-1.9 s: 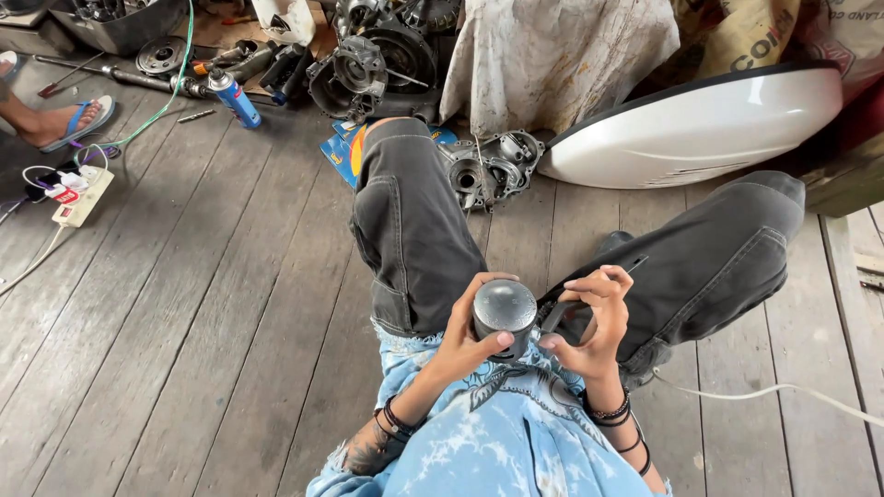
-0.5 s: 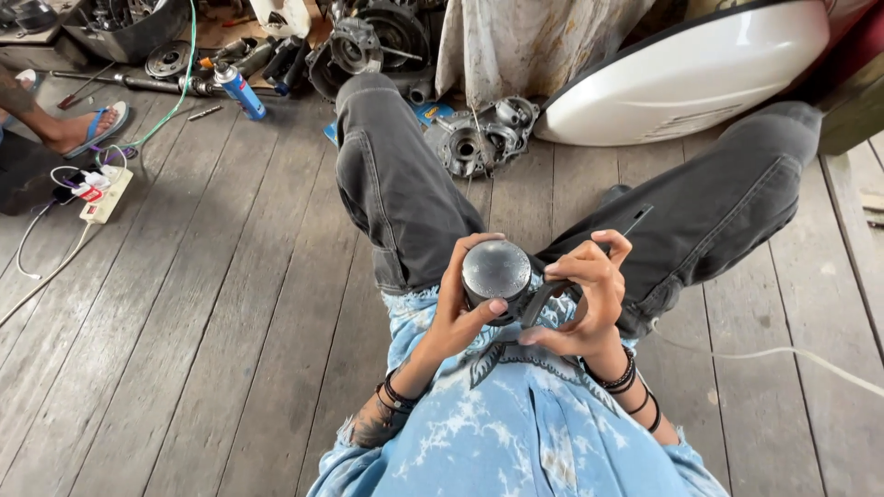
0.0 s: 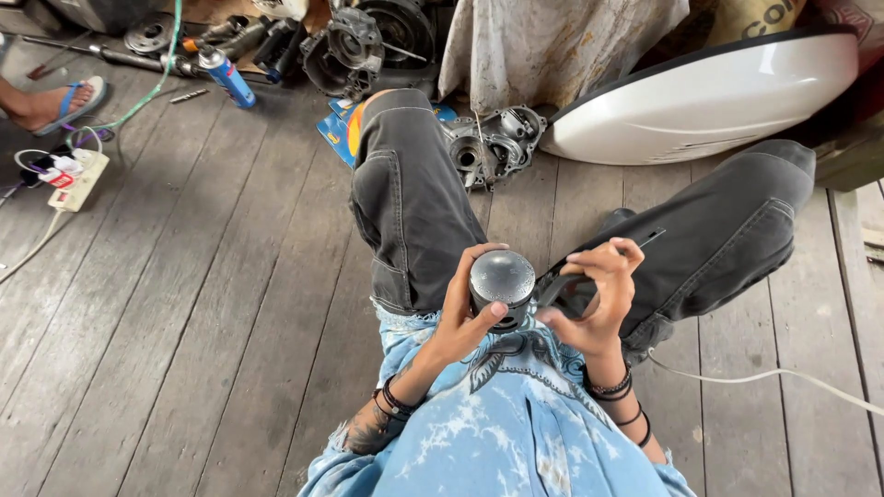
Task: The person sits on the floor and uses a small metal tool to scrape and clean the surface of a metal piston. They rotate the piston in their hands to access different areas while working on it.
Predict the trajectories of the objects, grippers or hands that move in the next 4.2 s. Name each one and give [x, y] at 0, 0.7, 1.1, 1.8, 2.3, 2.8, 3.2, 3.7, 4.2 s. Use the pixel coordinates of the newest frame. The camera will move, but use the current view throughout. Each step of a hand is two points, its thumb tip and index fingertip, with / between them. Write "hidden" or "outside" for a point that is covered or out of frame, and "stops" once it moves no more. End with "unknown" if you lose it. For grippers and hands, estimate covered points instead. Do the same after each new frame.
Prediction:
gray metal piston: [501, 284] [503, 284] [493, 363] [485, 444] [480, 406] [493, 295] [499, 256] [494, 314] [466, 401]
small black wire brush: [583, 276] [593, 283] [600, 359] [589, 451] [585, 399] [584, 289] [581, 252] [592, 304] [594, 351]
left hand: [505, 304]/[503, 249] [508, 314]/[502, 247] [498, 407]/[491, 318] [486, 484]/[485, 382] [478, 448]/[479, 349] [492, 319]/[492, 256] [499, 275]/[497, 222] [494, 345]/[496, 274] [444, 431]/[487, 349]
right hand: [532, 323]/[568, 265] [521, 350]/[560, 301] [519, 432]/[564, 376] outside/[547, 457] [509, 472]/[550, 404] [509, 360]/[549, 306] [510, 320]/[550, 275] [519, 379]/[558, 323] [618, 378]/[587, 344]

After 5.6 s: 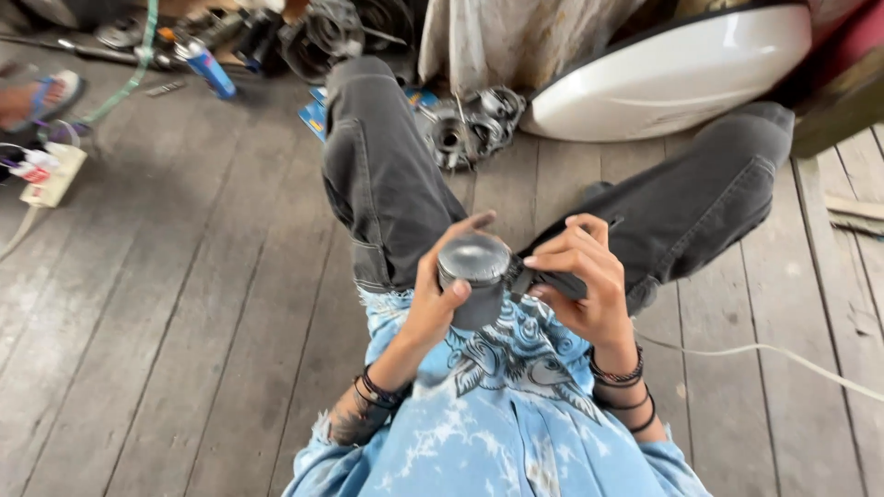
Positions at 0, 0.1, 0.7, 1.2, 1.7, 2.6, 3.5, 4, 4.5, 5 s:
gray metal piston: [474, 276] [477, 254] [479, 185] [471, 266] [460, 350] [475, 237] [476, 279] [464, 334] [458, 336] [469, 259]
small black wire brush: [559, 265] [555, 251] [551, 181] [559, 264] [550, 351] [548, 247] [562, 279] [552, 330] [554, 327] [546, 262]
left hand: [463, 283]/[485, 209] [471, 259]/[486, 192] [486, 192]/[486, 147] [486, 292]/[475, 217] [459, 400]/[464, 285] [474, 257]/[476, 194] [464, 299]/[480, 229] [469, 362]/[474, 271] [450, 337]/[474, 273] [466, 256]/[478, 203]
right hand: [527, 286]/[524, 264] [518, 280]/[520, 258] [513, 211]/[519, 197] [511, 295]/[522, 277] [492, 390]/[506, 365] [504, 276]/[513, 257] [518, 309]/[529, 290] [508, 361]/[517, 332] [504, 350]/[514, 329] [511, 270]/[518, 258]

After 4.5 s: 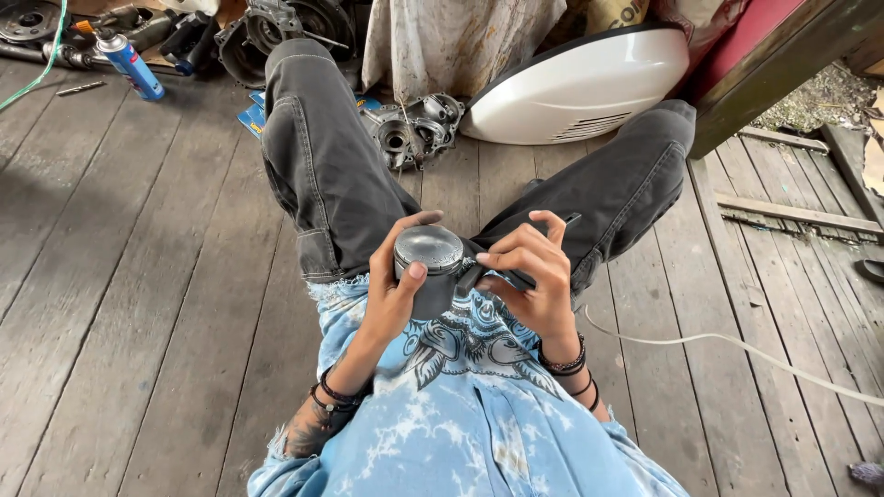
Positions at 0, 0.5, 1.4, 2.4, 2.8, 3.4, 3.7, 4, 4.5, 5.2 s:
gray metal piston: [428, 268] [432, 207] [441, 195] [422, 252] [429, 207] [424, 152] [440, 175] [427, 195] [420, 237] [418, 248]
small black wire brush: [514, 257] [502, 206] [504, 188] [504, 271] [501, 231] [488, 180] [503, 180] [497, 220] [507, 256] [520, 261]
left hand: [422, 262]/[439, 214] [431, 198]/[437, 159] [423, 179]/[445, 162] [398, 248]/[420, 202] [414, 201]/[424, 164] [401, 139]/[418, 122] [443, 181]/[447, 150] [419, 193]/[431, 163] [405, 249]/[399, 189] [403, 272]/[395, 203]
right hand: [471, 282]/[478, 264] [472, 215]/[477, 207] [477, 197]/[486, 198] [465, 300]/[474, 279] [465, 253]/[471, 238] [457, 198]/[462, 191] [476, 197]/[480, 188] [463, 243]/[471, 230] [462, 282]/[472, 266] [474, 277]/[487, 262]

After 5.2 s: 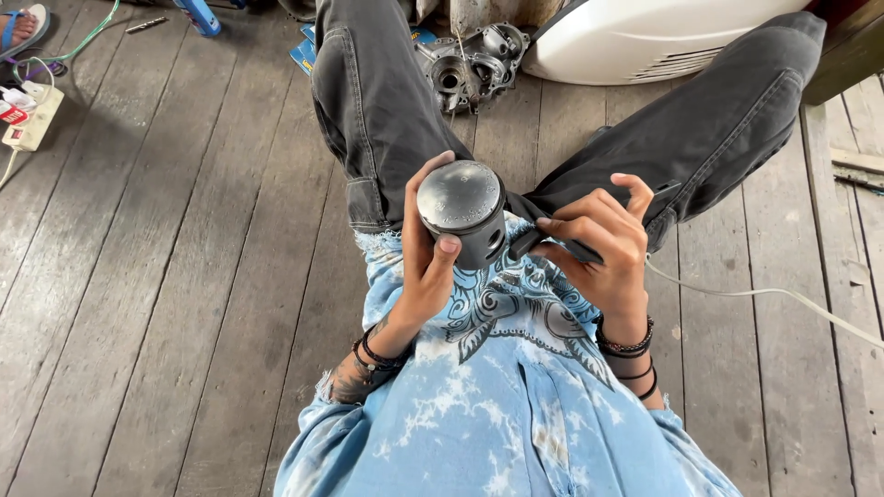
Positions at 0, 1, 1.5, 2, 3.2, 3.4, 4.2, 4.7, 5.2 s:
gray metal piston: [463, 211] [486, 131] [484, 101] [485, 149] [483, 161] [480, 129] [474, 125] [468, 198] [473, 242]
small black wire brush: [580, 231] [551, 154] [543, 124] [549, 176] [542, 208] [535, 187] [531, 173] [531, 247] [544, 279]
left hand: [444, 239]/[440, 158] [462, 129]/[483, 92] [470, 103]/[482, 71] [480, 169]/[490, 107] [522, 199]/[486, 117] [498, 159]/[473, 89] [506, 162]/[472, 100] [509, 248]/[471, 160] [520, 293]/[480, 197]
right hand: [524, 246]/[540, 229] [549, 148]/[542, 149] [536, 120]/[533, 129] [540, 172]/[540, 176] [536, 184]/[534, 201] [527, 163]/[529, 182] [524, 152]/[525, 172] [526, 225]/[527, 242] [538, 245]/[535, 262]

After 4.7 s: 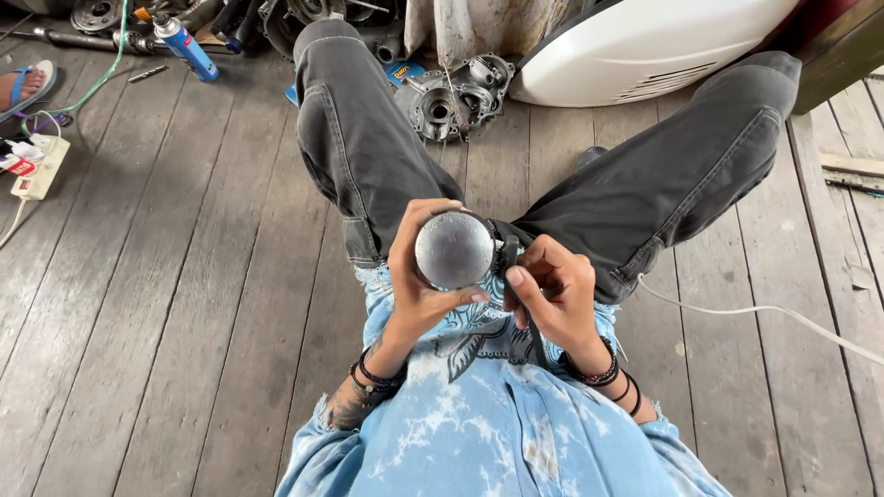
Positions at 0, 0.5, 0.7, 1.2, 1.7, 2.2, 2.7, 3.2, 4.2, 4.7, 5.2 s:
gray metal piston: [454, 250] [460, 294] [446, 268] [460, 193] [460, 133] [464, 245] [468, 275] [469, 233] [464, 177] [467, 257] [487, 272]
small black wire brush: [519, 290] [534, 322] [514, 313] [521, 243] [517, 182] [553, 232] [544, 283] [532, 249] [533, 180] [559, 256] [556, 298]
left hand: [496, 297]/[455, 212] [508, 343]/[465, 250] [498, 308]/[442, 224] [501, 215]/[450, 151] [492, 153]/[456, 105] [486, 261]/[485, 214] [491, 291]/[490, 242] [488, 241]/[488, 202] [477, 171]/[485, 152] [504, 299]/[486, 225] [519, 275]/[507, 238]
right hand: [513, 269]/[516, 284] [525, 290]/[524, 304] [502, 293]/[507, 304] [507, 211]/[511, 231] [505, 151]/[516, 176] [510, 258]/[515, 236] [493, 323]/[503, 300] [487, 285]/[497, 266] [492, 209]/[504, 198] [524, 289]/[528, 265] [500, 308]/[512, 299]

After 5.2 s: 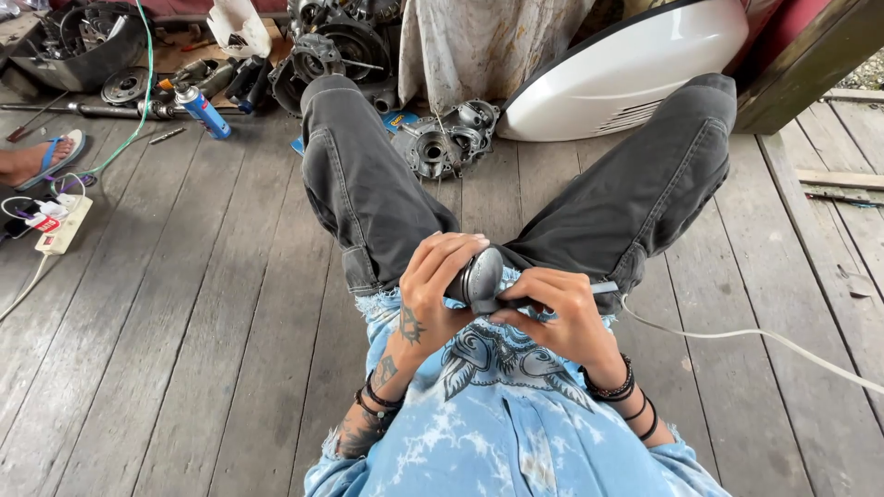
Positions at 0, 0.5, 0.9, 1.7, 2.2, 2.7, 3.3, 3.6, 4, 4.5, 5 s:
gray metal piston: [474, 276] [471, 275] [473, 265] [473, 192] [476, 186] [477, 223] [473, 274] [470, 278] [467, 245] [468, 190] [473, 180]
small black wire brush: [539, 297] [530, 299] [529, 292] [531, 174] [534, 170] [537, 203] [538, 268] [533, 282] [528, 264] [522, 200] [522, 189]
left hand: [504, 278]/[488, 243] [504, 281]/[486, 242] [503, 271]/[487, 231] [494, 201]/[483, 159] [495, 197]/[488, 153] [499, 231]/[490, 187] [498, 278]/[486, 239] [497, 283]/[480, 243] [493, 251]/[475, 212] [486, 198]/[474, 159] [498, 193]/[479, 149]
right hand: [488, 310]/[499, 301] [489, 310]/[496, 301] [491, 302]/[497, 294] [496, 169]/[502, 167] [503, 161]/[507, 163] [504, 197]/[511, 196] [501, 270]/[509, 259] [496, 286]/[503, 275] [484, 271]/[491, 264] [488, 202]/[495, 201] [493, 196]/[502, 190]

